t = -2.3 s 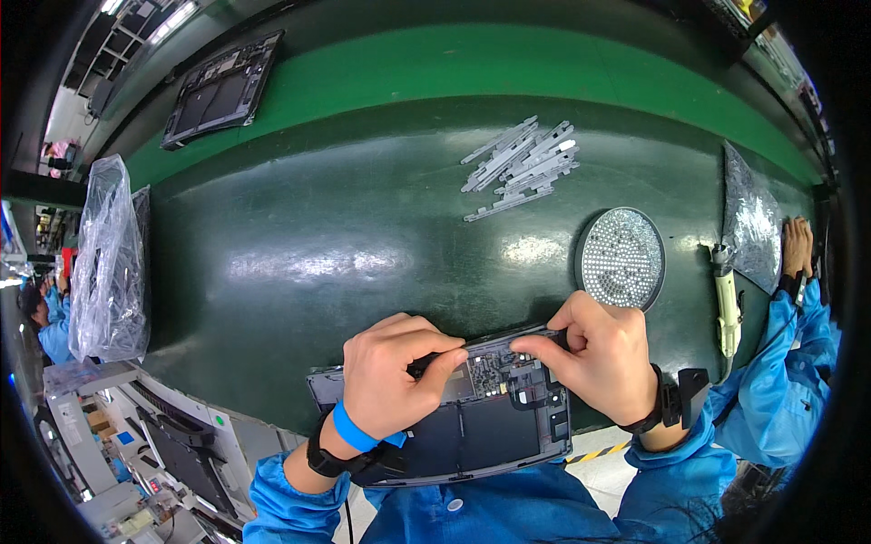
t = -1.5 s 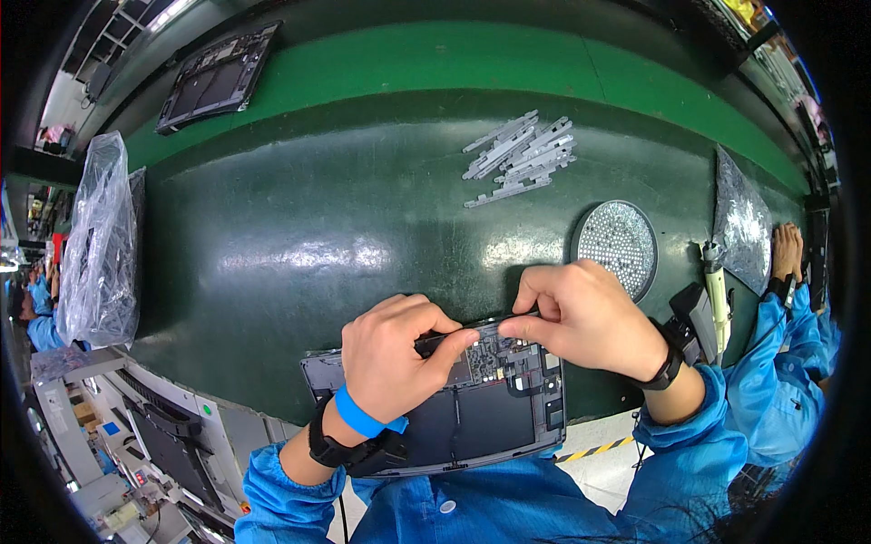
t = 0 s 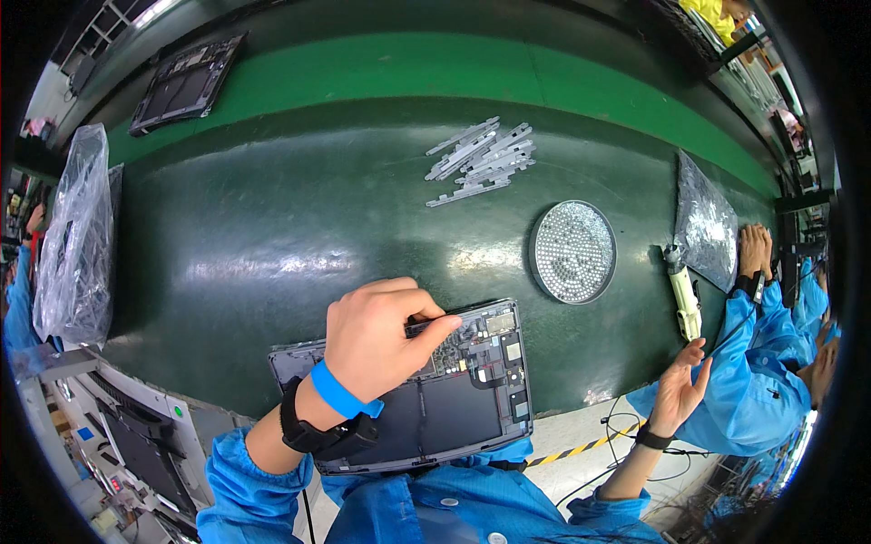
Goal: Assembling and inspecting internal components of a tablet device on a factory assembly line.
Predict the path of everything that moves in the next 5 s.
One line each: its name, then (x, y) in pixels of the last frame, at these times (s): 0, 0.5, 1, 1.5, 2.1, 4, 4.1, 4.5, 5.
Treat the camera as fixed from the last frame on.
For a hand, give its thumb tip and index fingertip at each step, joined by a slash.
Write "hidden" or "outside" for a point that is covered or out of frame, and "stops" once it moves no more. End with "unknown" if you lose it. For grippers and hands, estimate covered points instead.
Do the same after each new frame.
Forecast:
open tablet chassis: (406, 388) (410, 387) (410, 388) (407, 386) (408, 393) (407, 394) (407, 394) (403, 386) (296, 373)
cream electric screwdriver: (683, 296) (725, 321) (729, 260) (672, 281) (654, 369) (694, 279) (694, 279) (694, 279) hidden
right hand: (708, 358)/(702, 339) (780, 345)/(773, 305) (778, 298)/(706, 203) (723, 343)/(656, 232) (691, 449)/(691, 320) (690, 299)/(674, 281) (671, 303)/(658, 282) (472, 315)/(458, 297) (408, 272)/(379, 226)

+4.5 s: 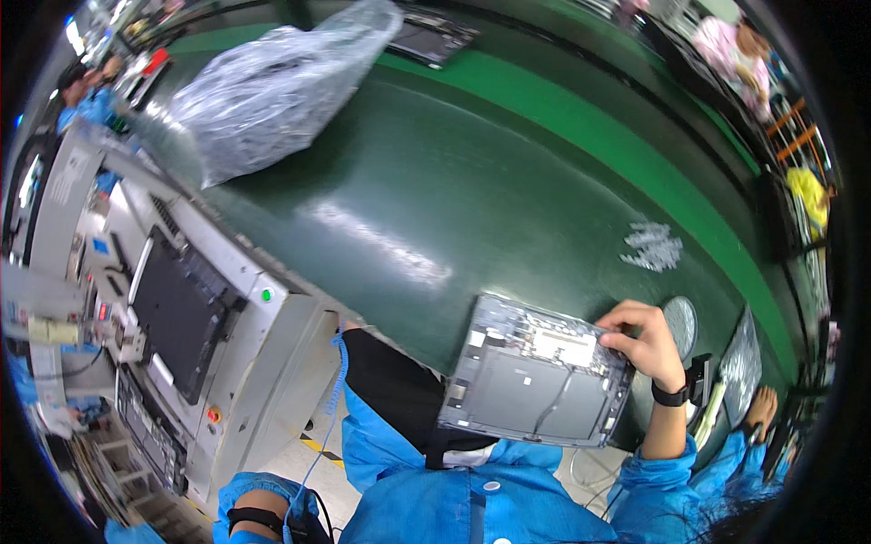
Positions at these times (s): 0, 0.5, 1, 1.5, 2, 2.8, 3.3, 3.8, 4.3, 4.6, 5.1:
open tablet chassis: (539, 374) (541, 314) (163, 302) (174, 298) (178, 306) (180, 311) (181, 308) (183, 310) (198, 304) (199, 298) (169, 315)
right hand: (606, 344)/(604, 327) (639, 285)/(628, 253) (188, 264)/(183, 216) (160, 243)/(155, 210) (167, 258)/(167, 235) (169, 287)/(156, 252) (158, 317)/(144, 296) (169, 287)/(160, 246) (180, 295)/(169, 255) (182, 293)/(171, 255) (241, 362)/(212, 328)

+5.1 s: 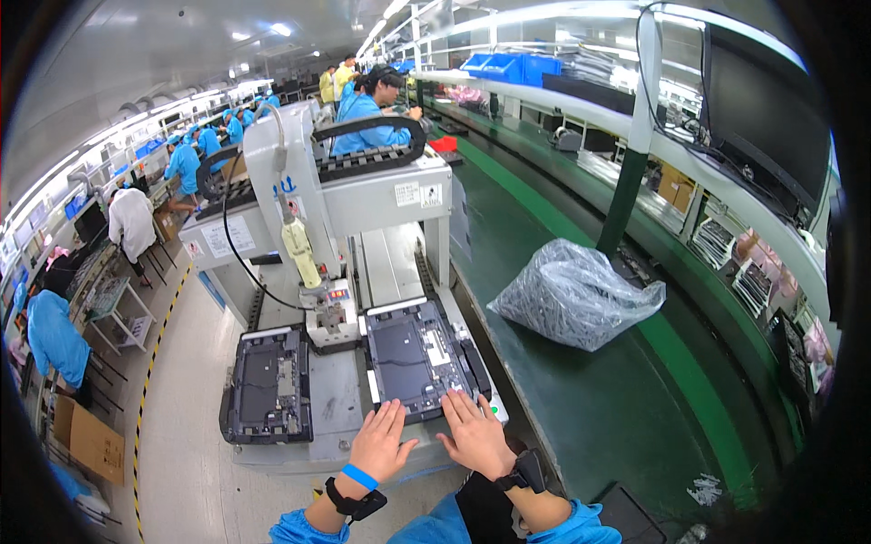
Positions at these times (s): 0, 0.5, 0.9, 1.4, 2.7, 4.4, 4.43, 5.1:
open tablet chassis: (269, 385) (269, 385) (272, 372) (268, 368) (259, 361) (478, 488) (481, 489) (501, 493)
black rectangular pad: (630, 517) (630, 517) (630, 517) (630, 517) (637, 496) (639, 474) stops
left hand: (417, 439)/(403, 406) (347, 419)/(338, 390) (291, 392)/(276, 371) (282, 377)/(270, 352) (259, 363)/(261, 349) (430, 537)/(448, 499) (439, 543)/(451, 506) outside/(495, 541)
right hand: (443, 431)/(447, 397) (460, 446)/(473, 407) (469, 444)/(481, 410) (459, 448)/(476, 417) (602, 523)/(618, 494) (478, 450)/(495, 415) (477, 447)/(494, 411) (610, 502)/(592, 482)

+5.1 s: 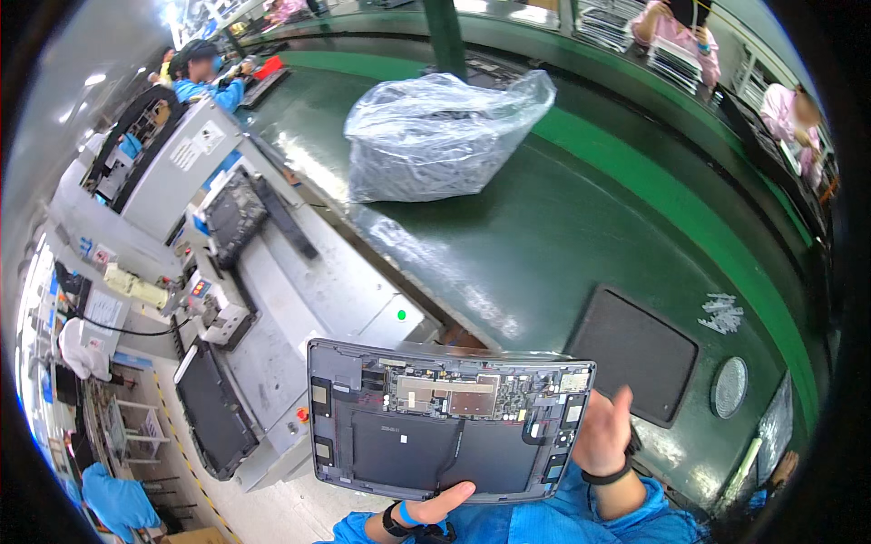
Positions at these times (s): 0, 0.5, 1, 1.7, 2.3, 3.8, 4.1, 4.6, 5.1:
open tablet chassis: (446, 423) (664, 375) (684, 364) (681, 362) (690, 376) (681, 379) (678, 377) (666, 354) (645, 351)
left hand: (473, 510)/(477, 474) (487, 413)/(461, 350) (509, 395)/(482, 335) (505, 414)/(463, 348) (510, 432)/(480, 352) (546, 442)/(519, 357) (549, 438)/(527, 356) (545, 354)/(539, 318) (528, 354)/(528, 328)
right hand: (585, 401)/(552, 373) (687, 411)/(710, 349) (685, 413)/(697, 352) (692, 409)/(696, 349) (706, 420)/(700, 346) (698, 395)/(693, 337) (698, 392)/(691, 335) (692, 380)/(708, 335) (699, 371)/(709, 338)

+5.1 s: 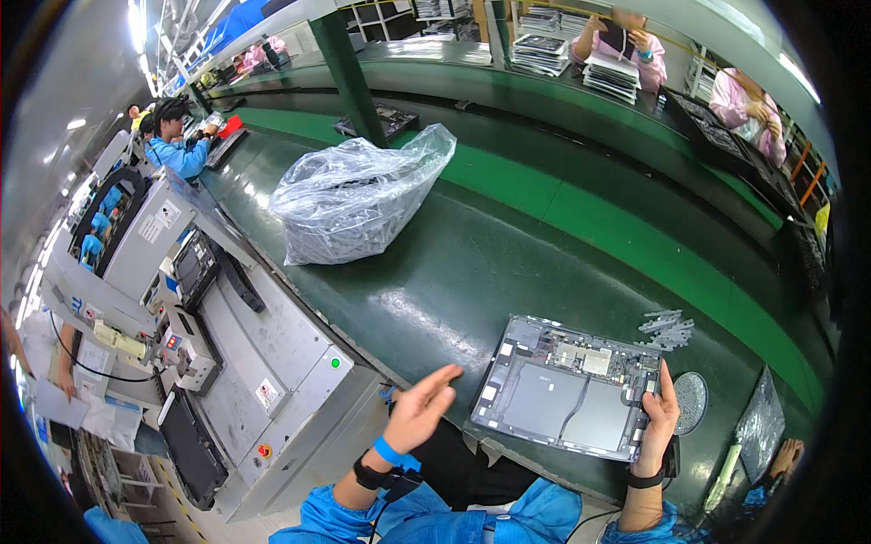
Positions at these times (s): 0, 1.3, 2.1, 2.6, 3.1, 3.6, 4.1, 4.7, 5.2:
open tablet chassis: (569, 389) (591, 194) (598, 194) stops
left hand: (454, 394)/(455, 369) (475, 370)/(473, 341) (477, 367)/(476, 335) (473, 369)/(473, 337) (463, 317)/(464, 284) (512, 230)/(519, 225) (540, 228)/(548, 241) (536, 229)/(543, 244) (536, 232)/(542, 246)
right hand: (647, 398)/(661, 361) (622, 217)/(633, 213) (564, 254)/(595, 227) (533, 274)/(564, 247) (495, 269)/(528, 242) (517, 254)/(522, 242) (537, 254)/(538, 244) (533, 255)/(532, 246) (587, 231)/(575, 235)

